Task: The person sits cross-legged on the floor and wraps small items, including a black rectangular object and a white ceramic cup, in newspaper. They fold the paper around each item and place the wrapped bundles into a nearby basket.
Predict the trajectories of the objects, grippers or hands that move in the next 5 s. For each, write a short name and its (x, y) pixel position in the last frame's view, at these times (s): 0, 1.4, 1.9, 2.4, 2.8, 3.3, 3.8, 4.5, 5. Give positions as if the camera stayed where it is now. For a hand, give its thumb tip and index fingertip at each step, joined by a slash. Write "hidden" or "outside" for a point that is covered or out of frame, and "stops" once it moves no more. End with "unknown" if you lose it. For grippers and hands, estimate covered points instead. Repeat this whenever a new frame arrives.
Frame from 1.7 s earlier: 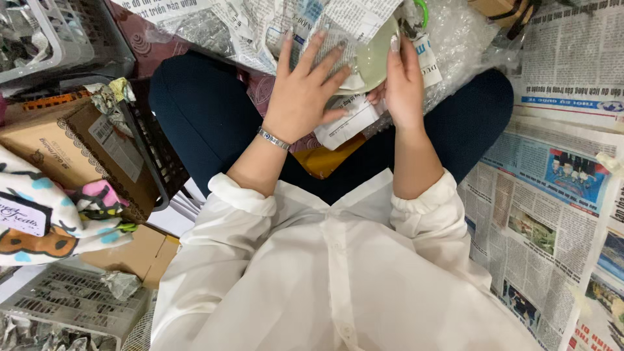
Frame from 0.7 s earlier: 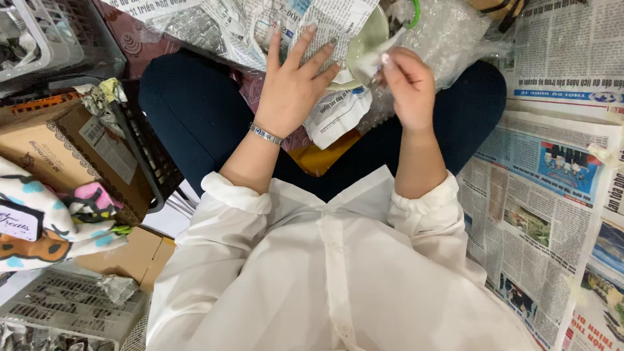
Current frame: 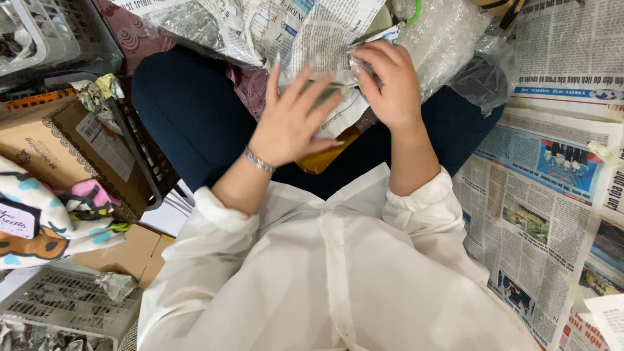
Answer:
pale green ceramic cup: (371, 29) (368, 31) (368, 27) (374, 25) (373, 27) (372, 26) (370, 26) (358, 23) (356, 25)
newspaper sheet with black-and-white photo: (333, 47) (337, 40) (335, 34) (332, 41) (333, 39) (335, 36) (334, 33) (325, 35) (324, 36)
left hand: (332, 142)/(338, 97) (332, 50)/(329, 44) (322, 42)/(318, 5) (302, 86)/(276, 41) (309, 66)/(308, 31) (314, 56)/(319, 46) (340, 104)/(335, 60) (327, 79)/(349, 46) (328, 78)/(355, 58)
right hand: (360, 74)/(358, 54) (351, 76)/(356, 63) (336, 98)/(333, 64) (345, 83)/(345, 61) (340, 82)/(341, 64) (337, 82)/(338, 64) (353, 91)/(340, 76) (348, 79)/(359, 62) (399, 22)/outside

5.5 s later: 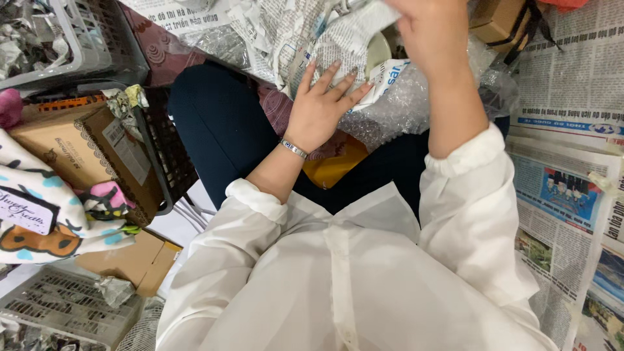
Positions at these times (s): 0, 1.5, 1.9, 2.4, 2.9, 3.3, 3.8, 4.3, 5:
pale green ceramic cup: (374, 55) (374, 73) hidden hidden hidden hidden hidden hidden hidden
newspaper sheet with black-and-white photo: (343, 55) (350, 61) (354, 64) (348, 62) (353, 62) (354, 59) stops
left hand: (341, 99)/(369, 83) (335, 92)/(358, 60) (337, 93)/(360, 69) (340, 96)/(352, 84) (358, 118)/(357, 75) (363, 102)/(355, 75) (360, 104)/(353, 76) (355, 96)/(355, 69) (351, 113)/(352, 94)
right hand: (403, 16)/(391, 3) (406, 79)/(421, 61) (400, 58)/(400, 38) (372, 60)/(373, 35) (375, 63)/(365, 41) (370, 65)/(368, 47) (358, 116)/(357, 72) (356, 115)/(364, 95) (359, 104)/(362, 91)

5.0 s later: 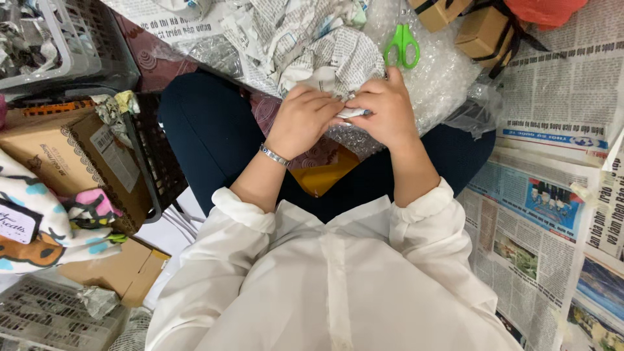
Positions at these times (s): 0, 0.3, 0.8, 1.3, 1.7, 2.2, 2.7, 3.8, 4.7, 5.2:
newspaper sheet with black-and-white photo: (341, 68) (339, 67) (337, 70) (336, 64) (345, 89) (341, 103) (336, 105) (335, 110) stops
left hand: (340, 124)/(341, 106) (339, 121)/(340, 103) (334, 118)/(336, 105) (301, 87)/(288, 51) (315, 95)/(303, 51) (308, 88)/(316, 74) (283, 73)/(308, 79) (296, 71)/(309, 86) (297, 71)/(303, 97) (295, 71)/(302, 98)
right hand: (348, 115)/(350, 103) (343, 115)/(349, 107) (343, 114)/(349, 103) (365, 100)/(375, 97) (386, 90)/(379, 90) (379, 84)/(368, 90) (377, 77)/(364, 87) (370, 81)/(361, 95) (361, 91)/(355, 100) (361, 89)/(357, 98)

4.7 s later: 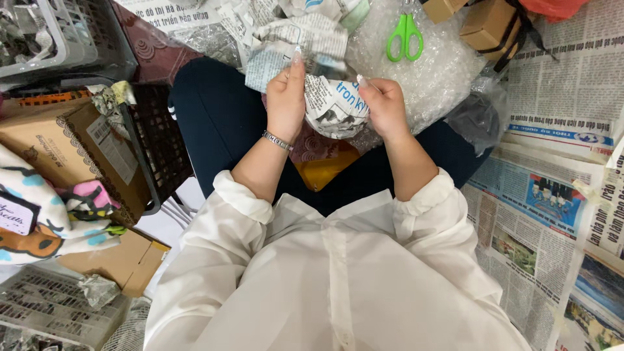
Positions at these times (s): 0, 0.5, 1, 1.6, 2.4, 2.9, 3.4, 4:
newspaper sheet with black-and-white photo: (335, 104) (335, 104) (333, 106) (340, 90) (355, 76) (364, 74) (357, 79) (358, 88)
left hand: (297, 62)/(303, 90) (295, 63)/(301, 90) (298, 64)/(305, 88) (299, 73)/(310, 46) (315, 76)/(323, 103) (303, 71)/(332, 66) (322, 93)/(339, 96) (325, 101)/(340, 106)
right hand: (362, 85)/(356, 94) (362, 82)/(358, 92) (355, 84)/(355, 96) (389, 68)/(372, 78) (407, 60)/(371, 45) (423, 63)/(385, 45) (404, 61)/(372, 52) (405, 62)/(372, 55)

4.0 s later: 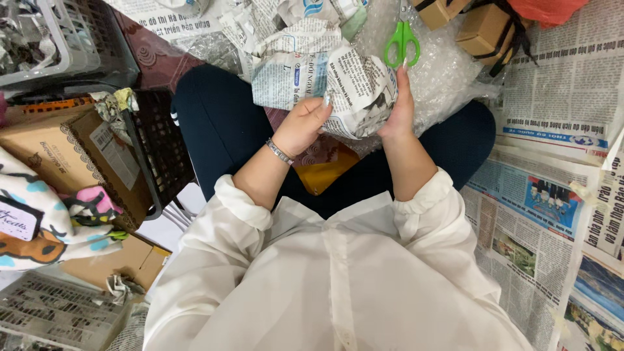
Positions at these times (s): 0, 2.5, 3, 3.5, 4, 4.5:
newspaper sheet with blue headline: (293, 68) (293, 68) (305, 71) (321, 87) (410, 16) (314, 40)
left hand: (326, 106)/(340, 111) (331, 81)/(347, 86) (295, 70)/(275, 42) (288, 69)/(289, 65) (321, 96)/(325, 76) (311, 87)/(317, 85)
right hand: (403, 68)/(371, 61) outside (362, 92)/(366, 67) (344, 97)/(358, 66) (403, 63)/(422, 51) (334, 119)/(333, 98)

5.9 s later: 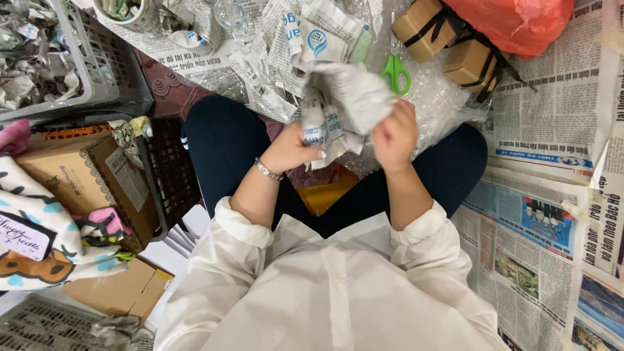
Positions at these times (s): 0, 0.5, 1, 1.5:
newspaper sheet with blue headline: (341, 107) (363, 103) (336, 89) (368, 88)
left hand: (326, 151)/(328, 140) (281, 103)/(265, 73) (309, 104)/(313, 109) (310, 103)/(316, 105)
right hand: (374, 119)/(379, 105) (443, 96)/(412, 80) (348, 123)/(421, 73) (428, 87)/(410, 74)

